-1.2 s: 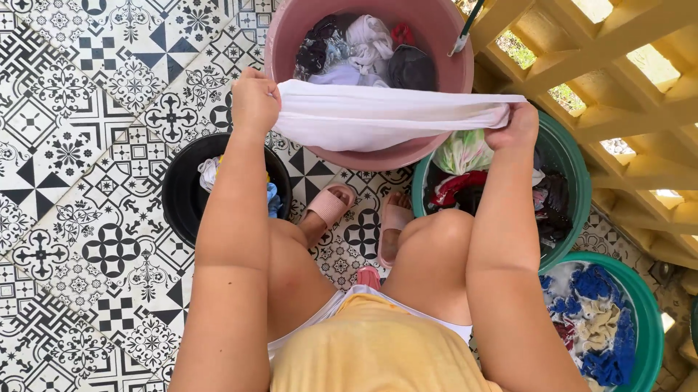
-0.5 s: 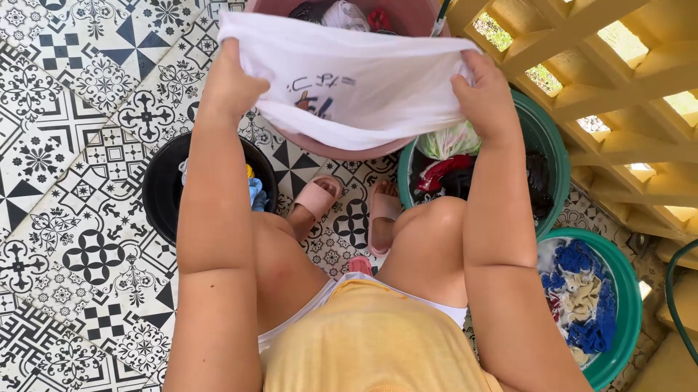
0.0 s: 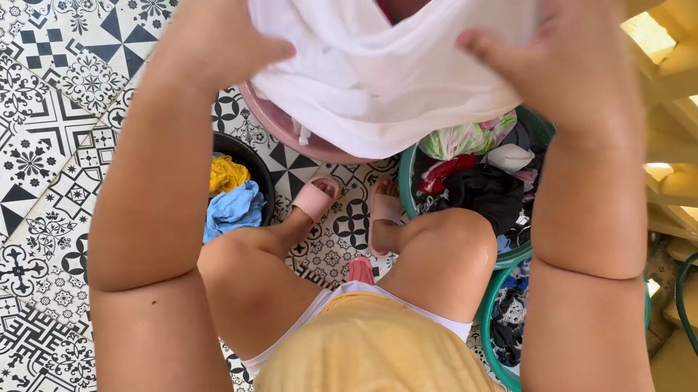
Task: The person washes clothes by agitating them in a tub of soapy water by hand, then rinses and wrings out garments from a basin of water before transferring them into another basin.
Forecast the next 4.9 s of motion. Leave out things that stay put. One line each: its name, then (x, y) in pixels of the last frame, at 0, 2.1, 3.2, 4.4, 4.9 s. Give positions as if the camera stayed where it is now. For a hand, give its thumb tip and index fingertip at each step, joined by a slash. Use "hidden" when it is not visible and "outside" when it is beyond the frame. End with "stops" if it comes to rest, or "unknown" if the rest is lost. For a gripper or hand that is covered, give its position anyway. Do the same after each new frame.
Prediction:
white printed T-shirt: (382, 76) (391, 25) (346, 44) (363, 65) (376, 56)
left hand: (273, 53)/outside (370, 65)/(332, 36) (311, 13)/outside (344, 59)/(342, 36) (345, 29)/(343, 27)
right hand: (468, 57)/outside outside (408, 77)/(394, 38) (386, 44)/(390, 35) (397, 34)/(409, 16)

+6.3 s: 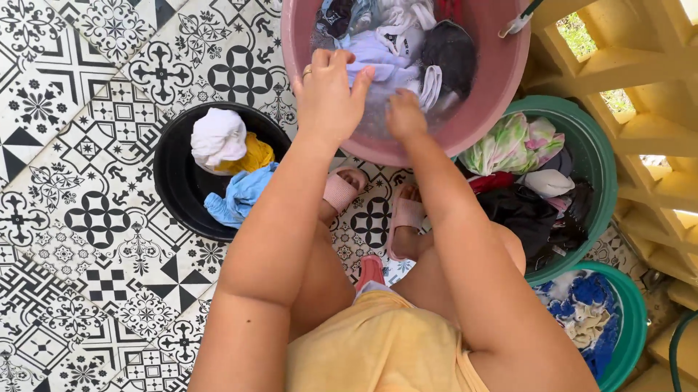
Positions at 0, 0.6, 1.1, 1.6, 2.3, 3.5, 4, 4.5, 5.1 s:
white tank top with green label: (430, 89) (412, 102) (500, 66) (450, 105) (454, 115) (373, 132) (459, 49) (455, 105) (382, 98)
left hand: (370, 72)/(352, 61) (387, 107)/(374, 95) (429, 87)/(422, 67) (373, 69)/(360, 70) (306, 48)/(314, 51) (342, 129)/(345, 87) outside (482, 93)/(469, 6) (407, 139)/(397, 99)
right hand: (387, 108)/(390, 96) (374, 123)/(378, 124) outside (579, 57)/(575, 44) (660, 89)/(653, 99) (394, 148)/(406, 115) (684, 12)/outside (486, 47)/(484, 39) (380, 101)/(386, 104)

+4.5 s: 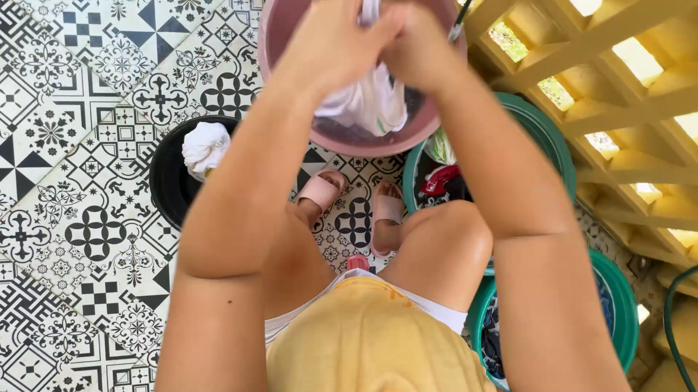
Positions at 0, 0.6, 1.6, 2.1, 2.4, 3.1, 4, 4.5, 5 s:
white tank top with green label: (369, 93) (343, 134) (369, 81) (380, 55) (362, 73) (371, 74) (368, 92) (369, 100) (243, 175)
left hand: (377, 71)/(350, 13) (341, 128)/(330, 101) (358, 86)/(353, 65) (345, 61)/(351, 53) (338, 57)/(347, 41) (348, 63)/(356, 50) (369, 65)/(378, 73) (365, 66)/(338, 54) (342, 73)/(324, 63)
right hand: (384, 52)/(382, 47) (341, 137)/(347, 139) (403, 113)/(414, 90) (397, 79)/(403, 48) (413, 74)/(389, 76) (416, 65)/(377, 69) (370, 90)/(376, 90) (371, 82)/(371, 88) (285, 151)/(288, 136)

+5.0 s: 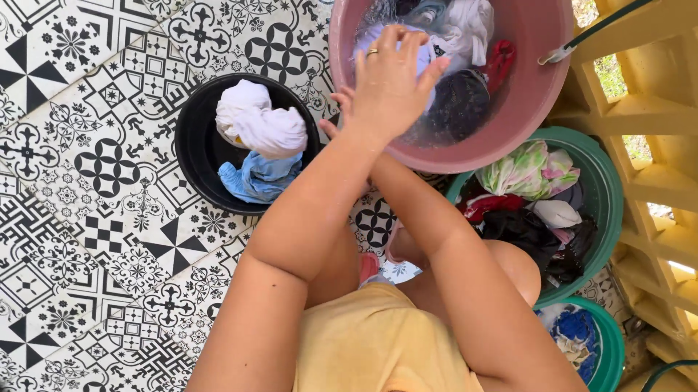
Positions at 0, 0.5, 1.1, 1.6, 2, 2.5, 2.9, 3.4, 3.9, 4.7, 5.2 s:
white tank top with green label: (275, 132) (265, 145) stops
small white cloth: hidden hidden (429, 79) (425, 106) (378, 118) hidden hidden hidden hidden hidden hidden
dark gray garment: (458, 106) (458, 106) (458, 106) (458, 106) (458, 106) (464, 112) (509, 101) (469, 100) (485, 100) (479, 106) (528, 88)
left hand: (442, 67)/(422, 40) (424, 98)/(411, 80) (412, 64)/(431, 76) (424, 63)/(429, 70) (377, 104)/(365, 104) (359, 130)/(352, 115) (402, 115)/(404, 121) (378, 136)/(378, 134) (388, 123)/(378, 119) (386, 119)/(399, 121) (402, 101)/(416, 110)
right hand: (330, 118)/(338, 97) (404, 88)/(381, 75) (425, 96)/(426, 98) (420, 121)/(439, 90) (467, 116)/(497, 97) (415, 135)/(423, 131) (467, 110)/(459, 100) (412, 132)/(417, 129) (448, 129)/(452, 127) (405, 127)/(426, 109) (455, 116)/(457, 120)

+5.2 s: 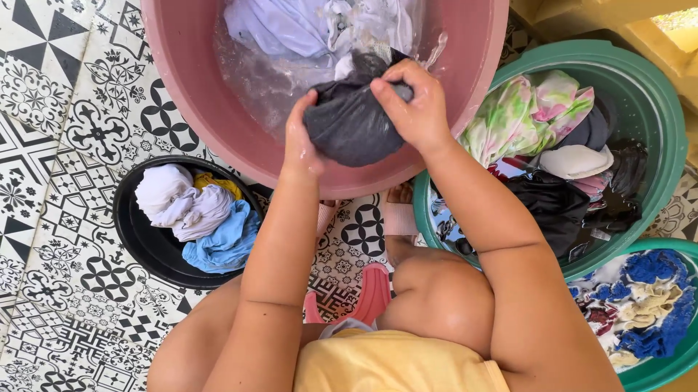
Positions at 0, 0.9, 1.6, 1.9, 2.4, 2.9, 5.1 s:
small white cloth: hidden (384, 127) (405, 109) (350, 117) hidden hidden hidden
dark gray garment: (356, 118) (363, 127) (375, 114) (319, 140) (157, 225) (169, 238) (169, 238)
lavender shirt: (278, 24) (278, 24) (278, 24) (278, 24) (278, 24) (323, 78) outside
left hand: (308, 94)/(334, 91) (366, 107)/(354, 106) (404, 134)/(380, 106) (343, 135)/(323, 113) (256, 143)/(227, 120) (331, 118)/(296, 87) unknown
right hand: (371, 89)/(380, 88) (381, 87)/(364, 79) (382, 95)/(358, 88) (331, 117)/(320, 109) (357, 98)/(355, 89) (333, 110)/(337, 79) outside

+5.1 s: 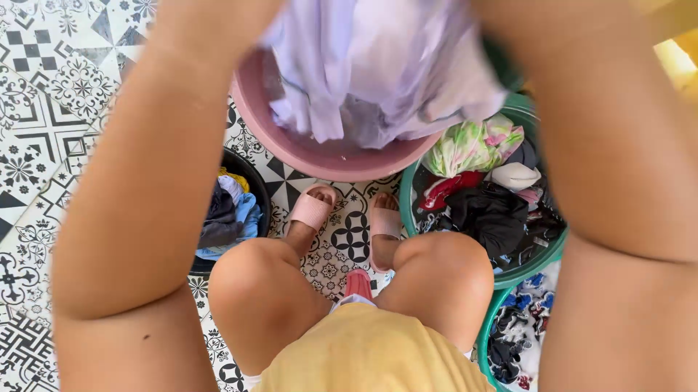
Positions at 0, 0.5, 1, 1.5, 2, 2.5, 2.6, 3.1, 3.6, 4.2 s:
lavender shirt: (376, 65) (349, 108) (464, 38) (379, 48) (356, 49) (407, 68) (408, 65) (357, 108) (265, 149) (147, 238)
white undergarment: (369, 85) (369, 85) (369, 85) (369, 85) (369, 85) (369, 85) (369, 85) (369, 85) (369, 85) (375, 106)
right hand: (392, 24)/(396, 1) (341, 108)/(342, 97) unknown

